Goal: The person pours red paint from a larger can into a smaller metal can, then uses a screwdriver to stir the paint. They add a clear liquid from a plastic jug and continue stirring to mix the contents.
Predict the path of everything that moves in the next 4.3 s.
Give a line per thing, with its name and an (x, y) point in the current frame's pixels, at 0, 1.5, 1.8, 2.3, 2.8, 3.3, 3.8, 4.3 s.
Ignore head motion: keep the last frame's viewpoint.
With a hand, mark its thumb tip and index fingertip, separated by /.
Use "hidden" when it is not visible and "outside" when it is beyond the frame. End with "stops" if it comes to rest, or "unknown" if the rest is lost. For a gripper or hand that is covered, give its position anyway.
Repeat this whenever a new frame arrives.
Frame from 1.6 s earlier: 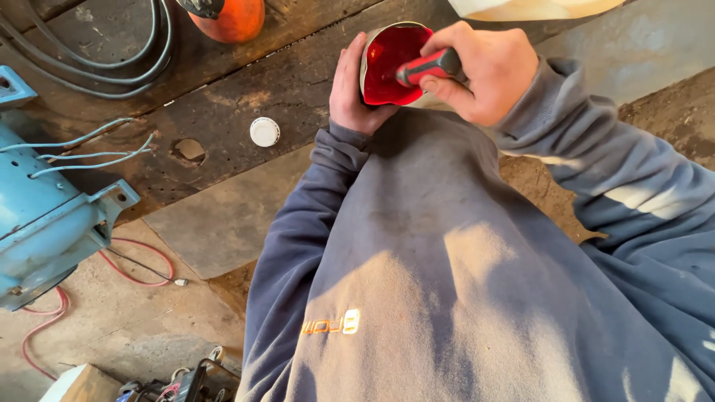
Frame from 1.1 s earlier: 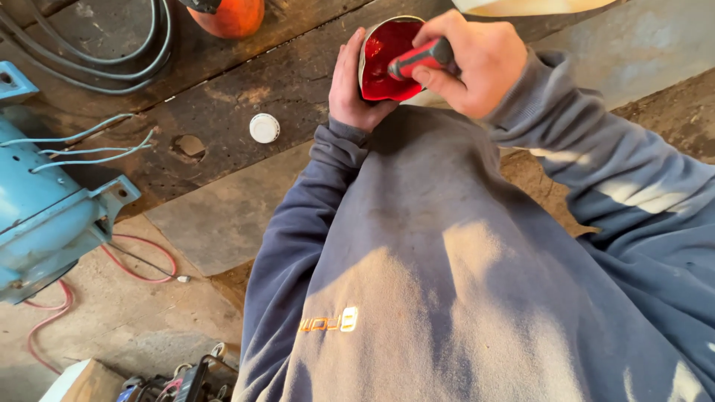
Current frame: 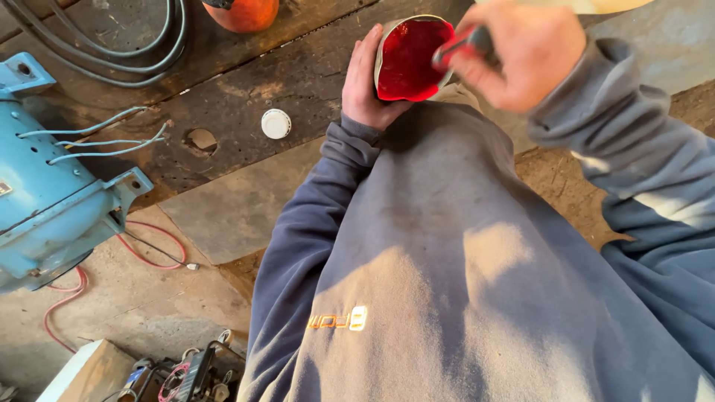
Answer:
screwdriver with red and black handle: (456, 49) (450, 29) (450, 18) (451, 55) (437, 66) (436, 58) (426, 47) (441, 34)
right hand: (449, 61)/(463, 29) (427, 52)/(442, 23) (425, 57)/(442, 34) (446, 62)/(458, 28) (443, 56)/(461, 27) (441, 58)/(461, 31) (427, 66)/(446, 39) (444, 62)/(459, 36)

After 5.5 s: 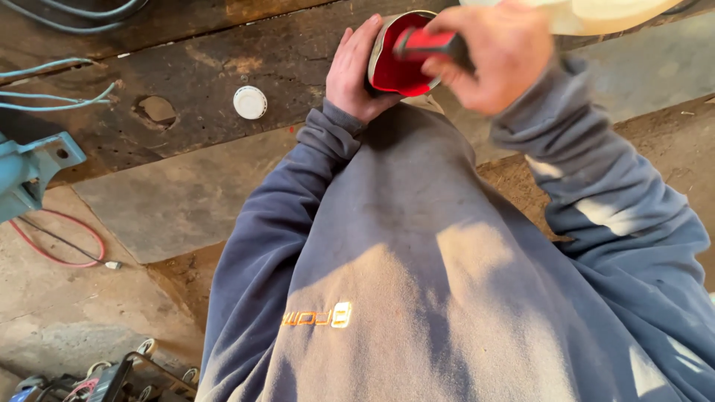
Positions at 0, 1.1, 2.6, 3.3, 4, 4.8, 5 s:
screwdriver with red and black handle: (422, 44) (425, 51) (443, 68) (449, 47) (466, 30) (443, 48) (461, 57)
right hand: (440, 64)/(453, 32) (436, 64)/(449, 40) (444, 64)/(458, 46) (446, 59)/(462, 45) (441, 50)/(458, 35) (449, 54)/(474, 40) (474, 51)/(492, 41)

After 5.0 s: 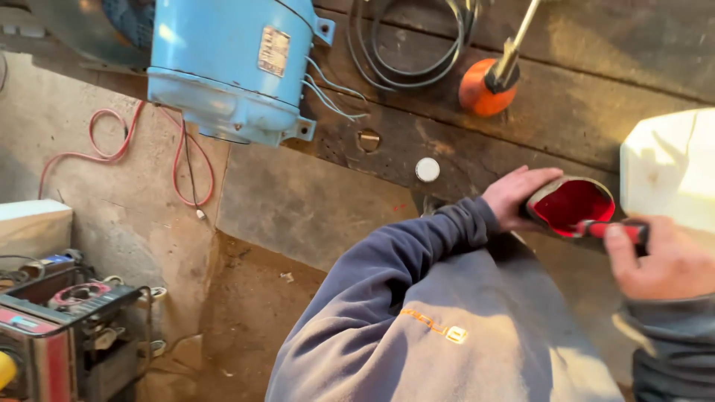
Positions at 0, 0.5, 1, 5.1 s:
screwdriver with red and black handle: (606, 230) (646, 217) (604, 220) (623, 236)
left hand: (546, 231)/(557, 171) (548, 230)/(562, 169) (553, 232)/(565, 183) (543, 228)/(551, 179)
right hand: (620, 232)/(638, 234) (650, 226)/(665, 228) (607, 225)/(633, 223) (635, 250)/(641, 250)

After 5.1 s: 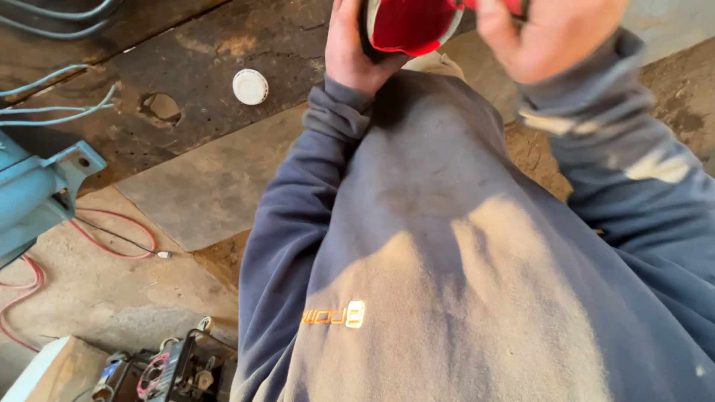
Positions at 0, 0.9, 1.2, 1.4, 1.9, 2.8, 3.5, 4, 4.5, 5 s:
screwdriver with red and black handle: (478, 3) (461, 25) outside (451, 21) outside outside (483, 8) outside (461, 26) (427, 4)
small metal can of red paint: (411, 20) (395, 26) (395, 26) (395, 26) (407, 18) (407, 18) (406, 18) (400, 21) (406, 21) (400, 23)
left hand: (409, 48)/outside (191, 126)/(201, 93) (246, 147)/(239, 132) (349, 133)/(319, 86) (409, 55)/outside (409, 50)/outside (405, 51)/outside (403, 50)/outside stops
right hand: (500, 13)/(507, 7) (478, 31)/(503, 9) outside (477, 12)/outside (526, 0)/outside outside outside (463, 8)/outside (491, 7)/outside (472, 7)/outside

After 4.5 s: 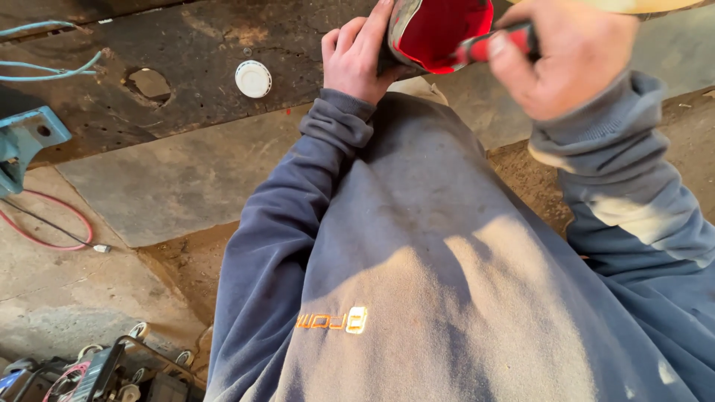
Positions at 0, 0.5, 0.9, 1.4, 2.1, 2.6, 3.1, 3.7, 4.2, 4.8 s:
screwdriver with red and black handle: (486, 48) (458, 22) (471, 33) (468, 25) (493, 11) (488, 11) (483, 11) (499, 1) outside outside
small metal can of red paint: (436, 33) (429, 35) (431, 32) (434, 32) (436, 28) (440, 36) (439, 24) (443, 21) (439, 15) (439, 10)
left hand: (410, 66)/outside (405, 64)/(382, 0) (404, 62)/outside (400, 60)/(384, 0) (398, 62)/(383, 1) (398, 61)/(379, 8) (395, 62)/(382, 0) (401, 63)/outside (399, 58)/outside (395, 55)/outside
right hand: (517, 35)/(515, 12) (501, 32)/(501, 20) (501, 31)/(515, 17) (498, 25)/(495, 14) (512, 26)/(517, 13) unknown

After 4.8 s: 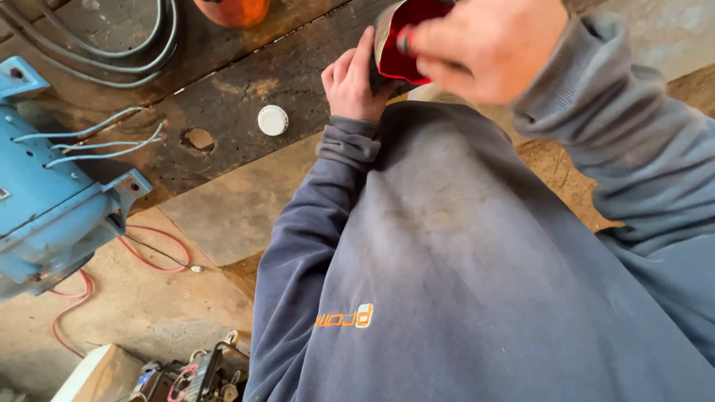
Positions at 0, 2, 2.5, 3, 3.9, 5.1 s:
screwdriver with red and black handle: (409, 40) hidden hidden (652, 11) (459, 48) (473, 45)
small metal can of red paint: (409, 45) (435, 41) (441, 42) (440, 44) (431, 46) (431, 44)
left hand: (398, 78)/(367, 31) (411, 78)/(379, 27) (415, 74)/(384, 30) (415, 72)/(384, 32) (411, 73)/(378, 29) (406, 72)/(379, 30)

